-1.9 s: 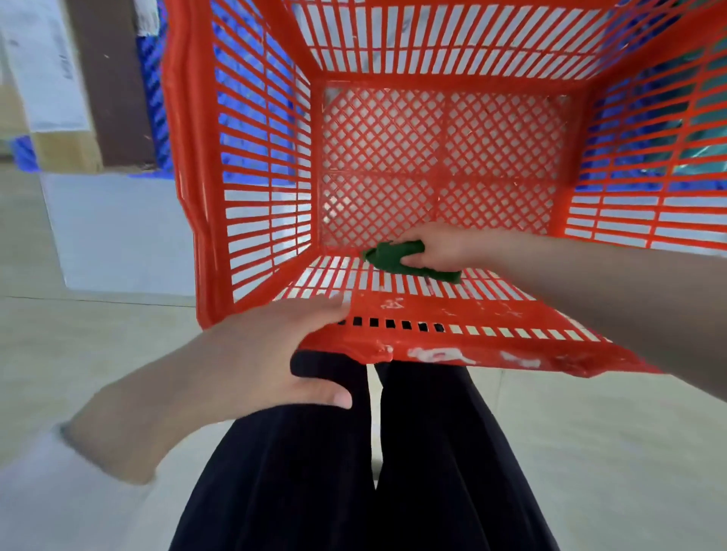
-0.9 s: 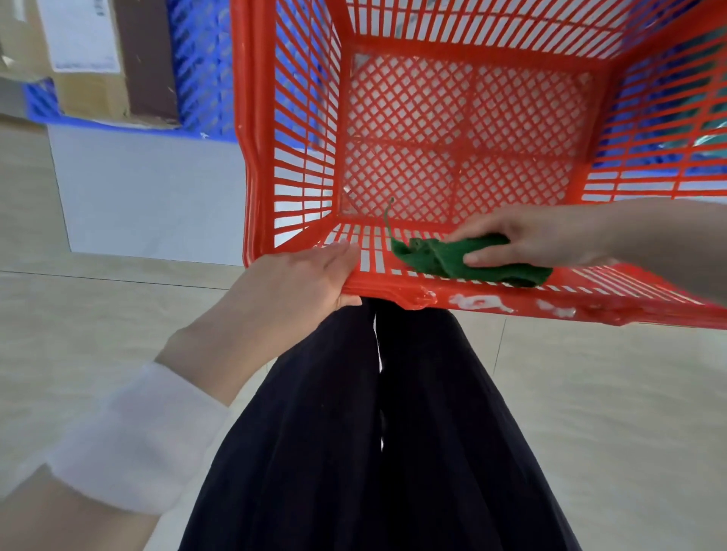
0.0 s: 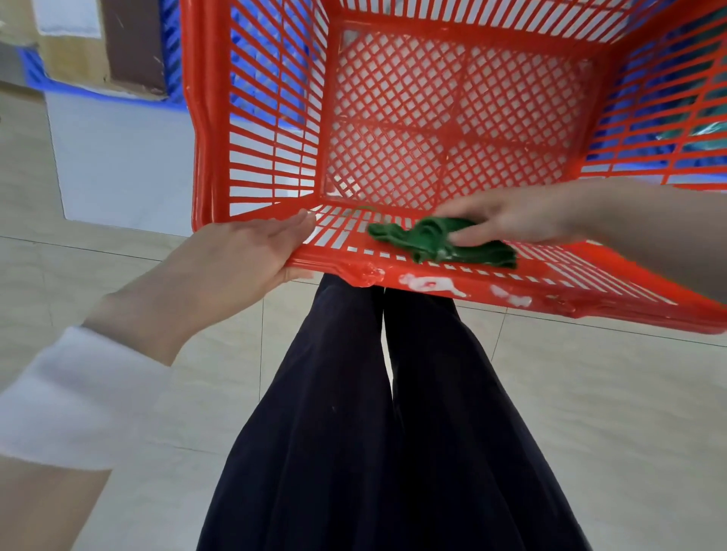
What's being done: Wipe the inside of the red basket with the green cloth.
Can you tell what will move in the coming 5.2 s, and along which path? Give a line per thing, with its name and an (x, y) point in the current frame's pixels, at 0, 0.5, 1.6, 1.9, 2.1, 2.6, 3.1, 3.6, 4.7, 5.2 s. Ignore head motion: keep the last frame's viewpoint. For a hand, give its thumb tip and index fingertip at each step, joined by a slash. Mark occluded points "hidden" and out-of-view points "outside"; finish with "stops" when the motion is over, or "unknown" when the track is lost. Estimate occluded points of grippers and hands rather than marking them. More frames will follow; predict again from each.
red plastic basket: (451, 125) (453, 125) (465, 91) (467, 83) (468, 85) (476, 75) (475, 80) stops
green cloth: (440, 242) (446, 239) (666, 224) (503, 275) (500, 279) (519, 249) (559, 272) (497, 247) (441, 230) (430, 258)
left hand: (309, 280)/(302, 227) (305, 280)/(301, 230) (316, 261)/(315, 209) (319, 261)/(318, 219) (322, 262)/(324, 215) (322, 259)/(318, 218) (359, 279)/(353, 225) (361, 272)/(355, 220) (361, 272)/(357, 214) (361, 270)/(357, 211)
right hand: (447, 247)/(425, 248) (445, 242)/(426, 242) (683, 189)/(674, 172) (498, 301)/(517, 251) (493, 321)/(515, 242) (505, 236)/(552, 245) (550, 288)/(578, 244) (509, 218)/(535, 229) (445, 180)/(468, 193) (429, 244)/(436, 236)

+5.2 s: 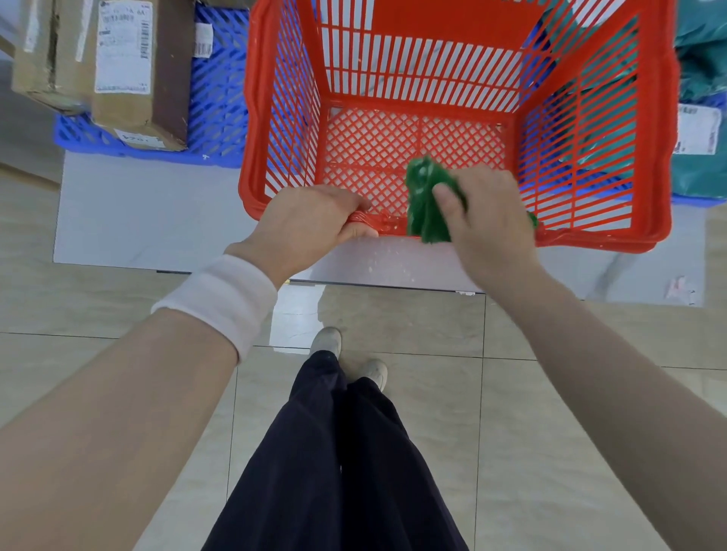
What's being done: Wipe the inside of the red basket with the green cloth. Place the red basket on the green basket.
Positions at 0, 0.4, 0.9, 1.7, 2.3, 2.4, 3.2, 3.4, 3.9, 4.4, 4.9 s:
red plastic basket: (434, 118) (435, 124) (436, 119) (428, 122) (428, 129) (428, 130) (447, 112) (447, 112) (440, 131) (438, 135) (419, 182)
green cloth: (434, 200) (410, 195) (415, 202) (488, 217) (525, 229) (511, 234) (653, 151) outside outside (701, 116) (723, 121)
left hand: (378, 224)/(367, 189) (380, 225)/(369, 190) (379, 232)/(364, 197) (382, 227)/(334, 215) (376, 228)/(330, 227) (374, 229)/(327, 226) (371, 173)/(363, 142) (354, 108)/(344, 93) (264, 69)/(211, 54) (251, 40)/(262, 100) (192, 128)/(231, 173)
right hand: (435, 179)/(435, 188) (409, 155)/(425, 182) (405, 198)/(407, 205) (484, 213)/(477, 220) (527, 233)/(513, 220) (505, 234)/(511, 232) (684, 106)/(639, 118) outside/(699, 137) (724, 135)/outside (677, 87)/(665, 126) (681, 93)/(671, 141)

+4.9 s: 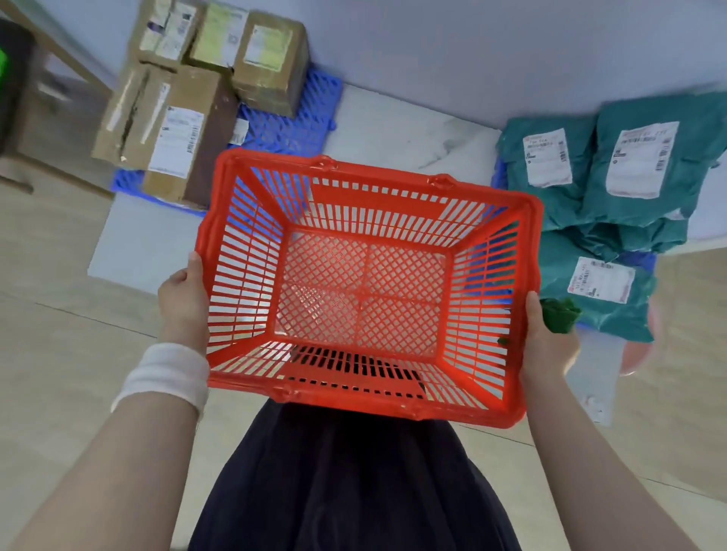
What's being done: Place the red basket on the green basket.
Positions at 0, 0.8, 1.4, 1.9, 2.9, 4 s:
red plastic basket: (362, 290) (131, 345) outside outside outside outside
green cloth: (557, 316) (327, 361) outside outside outside outside
left hand: (197, 250)/(219, 274) outside outside unknown
right hand: (531, 290)/(530, 315) (285, 340)/(322, 342) outside outside outside outside

